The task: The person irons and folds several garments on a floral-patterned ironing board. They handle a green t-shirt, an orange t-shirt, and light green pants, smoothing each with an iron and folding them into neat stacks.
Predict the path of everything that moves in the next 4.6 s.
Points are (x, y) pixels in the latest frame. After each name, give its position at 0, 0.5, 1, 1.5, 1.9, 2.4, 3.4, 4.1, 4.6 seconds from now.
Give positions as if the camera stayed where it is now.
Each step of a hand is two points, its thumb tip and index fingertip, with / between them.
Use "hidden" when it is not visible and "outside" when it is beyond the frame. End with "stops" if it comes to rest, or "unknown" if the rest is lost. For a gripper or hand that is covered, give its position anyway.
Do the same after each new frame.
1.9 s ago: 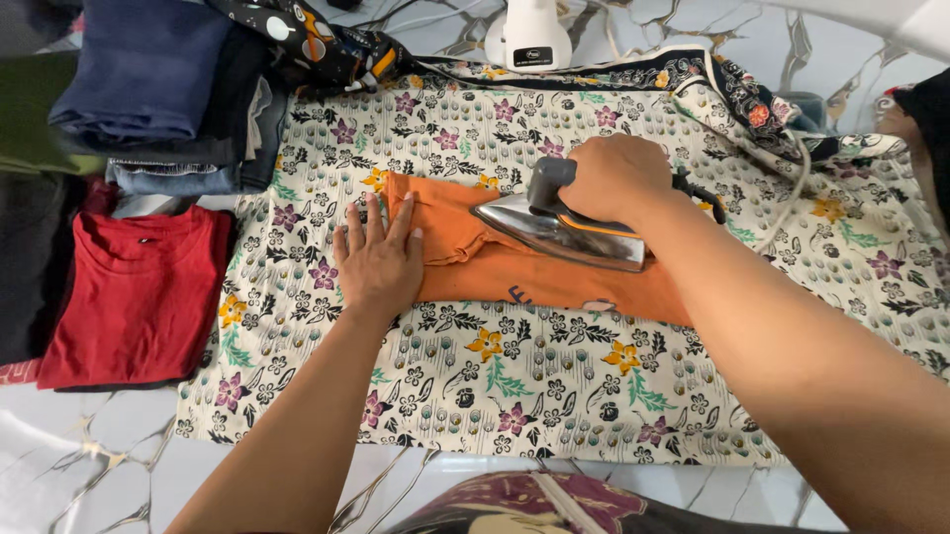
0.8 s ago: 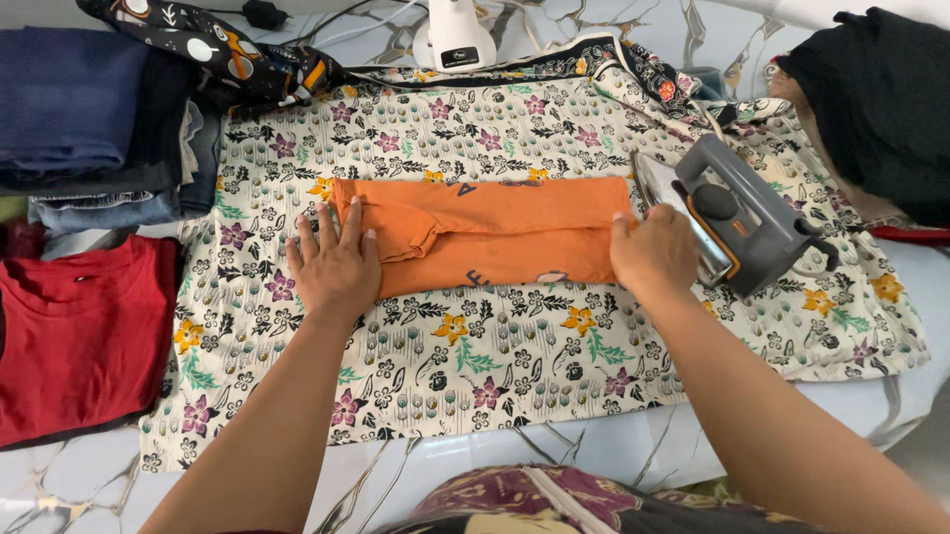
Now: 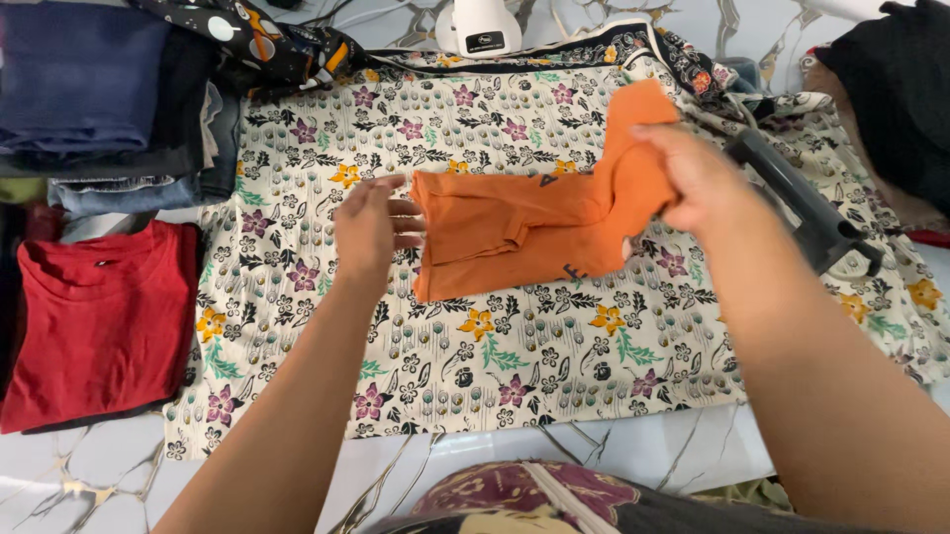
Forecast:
gray iron with orange trim: (802, 208) (802, 208) (802, 208) (659, 214) (499, 229) (578, 206) (688, 200) (651, 205) (475, 215)
orange printed t-shirt: (549, 220) (465, 220) (507, 222) (500, 227) (456, 267) (478, 239) (460, 181) (462, 224) (458, 258)
left hand: (382, 190)/(400, 186) (445, 208)/(429, 222) (424, 217)/(416, 234) (442, 270)/(407, 299) (438, 289)/(408, 309) (437, 290)/(413, 310) (381, 157)/(475, 171) (421, 257)/(418, 271) (414, 280)/(415, 287)
right hand: (629, 134)/(618, 131) (497, 199)/(519, 155) (614, 179)/(659, 119) (638, 176)/(661, 171) (492, 183)/(503, 171) (579, 159)/(597, 151) (505, 196)/(486, 169) (650, 177)/(678, 170) (480, 184)/(492, 178)

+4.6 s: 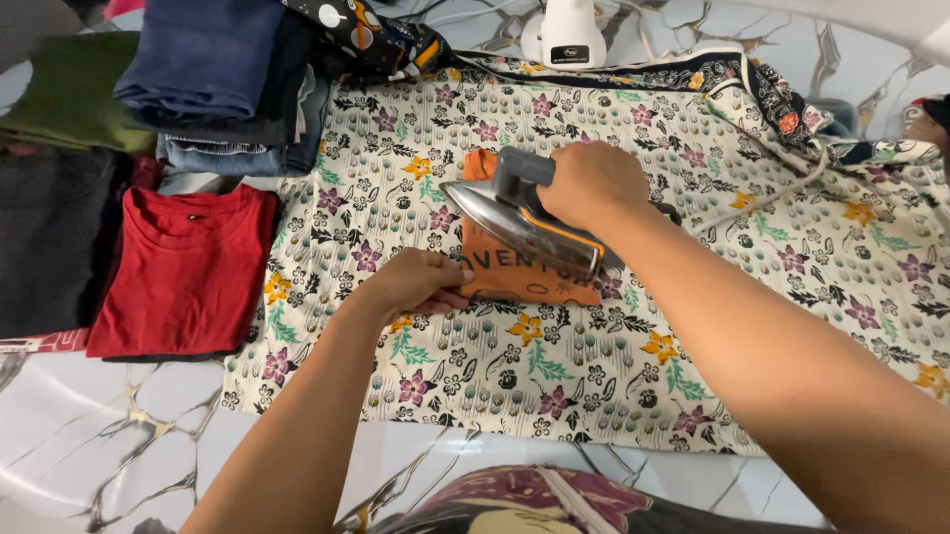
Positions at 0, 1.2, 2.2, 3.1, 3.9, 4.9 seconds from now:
gray iron with orange trim: (543, 220) (768, 236) stops
orange printed t-shirt: (522, 260) (507, 222) (243, 257) (219, 232) stops
left hand: (467, 276)/(465, 283) (462, 218)/(473, 216) (157, 284)/(123, 244) (572, 431)/(605, 411) outside/(743, 530) outside
right hand: (547, 190)/(559, 186) (577, 216)/(580, 234) (287, 259)/(301, 228) (660, 462)/(635, 467) outside outside

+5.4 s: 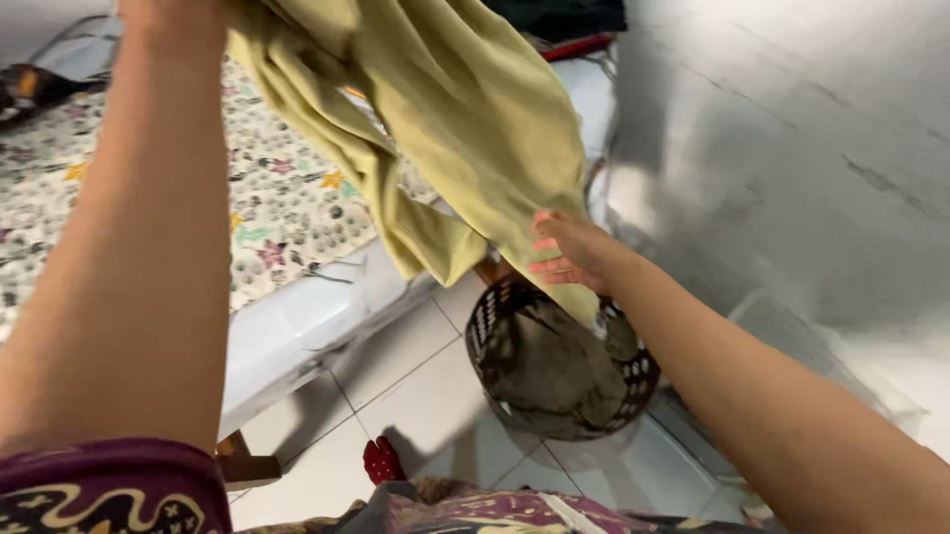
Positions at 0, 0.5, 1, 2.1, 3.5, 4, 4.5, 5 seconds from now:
gray iron with orange trim: (385, 88) (385, 88) (385, 88) (541, 61) (550, 75) stops
light green pants: (438, 119) (230, 162) (133, 127) (163, 122) (221, 126) (200, 151) (211, 161) (137, 116)
right hand: (540, 227)/(539, 222) (439, 201)/(458, 175) (280, 77)/(280, 64) (479, 47)/(472, 5) (408, 129)/(413, 101) (413, 122)/(410, 111) (382, 137)/(384, 120) (426, 114)/(430, 104)

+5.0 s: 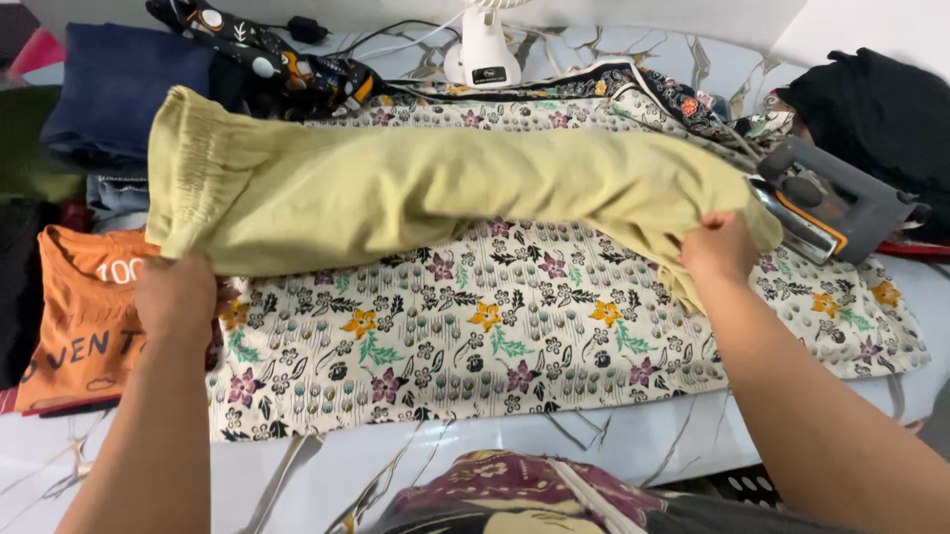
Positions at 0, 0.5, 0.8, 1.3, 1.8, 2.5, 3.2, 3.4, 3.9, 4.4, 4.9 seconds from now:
light green pants: (453, 181) (455, 201) (471, 167) (469, 181) (427, 180) (464, 142) (466, 182) (461, 173) (474, 170) (526, 126) (494, 162)
left hand: (191, 243)/(186, 247) (238, 195)/(215, 215) (229, 125)/(191, 103) (354, 262)/(347, 258) (280, 144)/(290, 162) (434, 196)/(428, 187) (411, 190)/(402, 189) (456, 165)/(443, 166) (457, 165)/(431, 167) (333, 90)/(343, 102) (422, 175)/(423, 192)
right hand: (700, 224)/(709, 213) (717, 138)/(700, 129) (706, 147)/(718, 109) (601, 170)/(603, 189) (559, 90)/(558, 96) (683, 237)/(695, 210) (712, 181)/(682, 211) (687, 119)/(679, 134) (705, 241)/(712, 256) (865, 165)/(865, 159) (811, 236)/(826, 256)

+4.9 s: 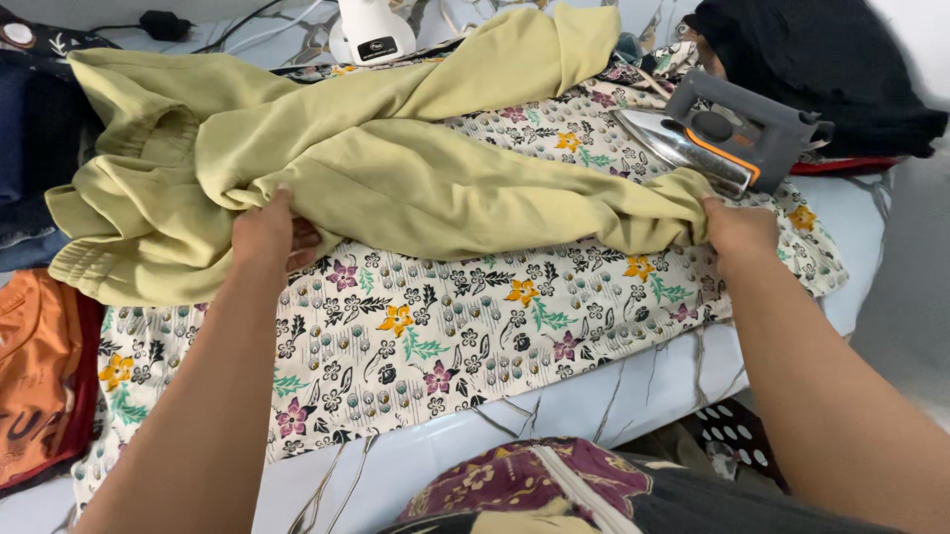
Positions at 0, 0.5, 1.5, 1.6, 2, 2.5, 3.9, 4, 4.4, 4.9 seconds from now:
gray iron with orange trim: (724, 136) (724, 136) (724, 136) (724, 136) (724, 136) (724, 136) (708, 136) (710, 111) (719, 40) (756, 49)
light green pants: (364, 163) (363, 147) (365, 165) (364, 171) (365, 151) (370, 164) (401, 174) stops
left hand: (281, 188)/(292, 206) (204, 154)/(181, 127) (185, 188)/(166, 164) (209, 193)/(189, 170) (206, 170)/(178, 139) (264, 213)/(239, 193) (498, 216)/(472, 174) stops
right hand: (709, 200)/(728, 218) (700, 216)/(712, 222) (825, 57)/(737, 75) (780, 99)/(695, 111) (760, 100)/(742, 86) (716, 180)/(705, 176) (700, 102)/(711, 71) (710, 74)/(723, 42) (753, 52)/(815, 11) (758, 73)/(793, 67)

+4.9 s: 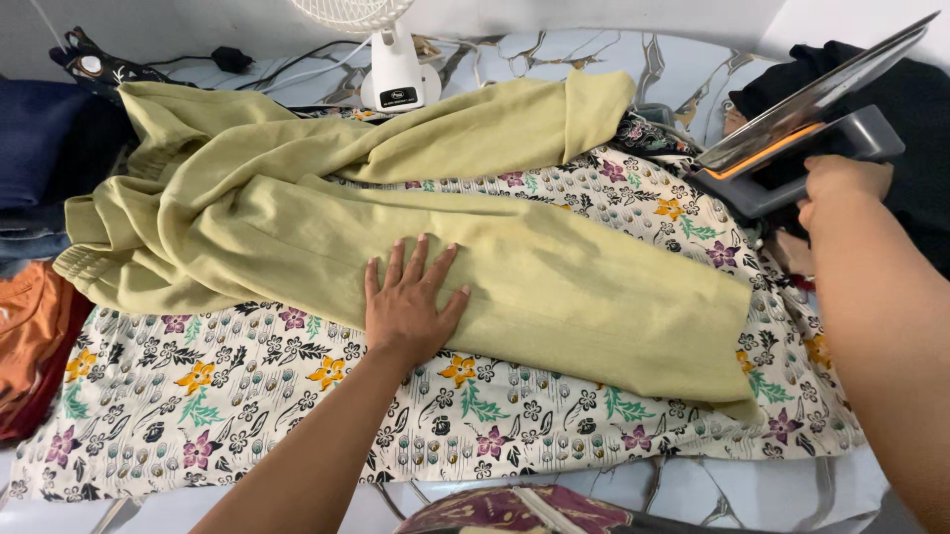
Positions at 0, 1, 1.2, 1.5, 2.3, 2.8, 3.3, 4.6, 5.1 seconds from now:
gray iron with orange trim: (802, 136) (723, 156) stops
light green pants: (401, 225) (325, 215) (324, 235) (339, 233) (375, 249) (365, 251) (345, 222) (365, 258) (363, 259)
left hand: (465, 290)/(451, 243) (247, 200)/(243, 184) (254, 321)/(251, 312) (182, 248)/(159, 229) (175, 219)/(161, 184) (113, 170)/(122, 176) outside (150, 313)/(191, 320) (60, 217)/(120, 201)
right hand: (809, 160)/(855, 156) (510, 112)/(524, 100) (424, 111)/(465, 99) (456, 173)/(482, 171) (528, 214)/(563, 198) (558, 220)/(584, 208) (702, 284)/(708, 279) (676, 363)/(654, 388) (690, 294)/(676, 295)

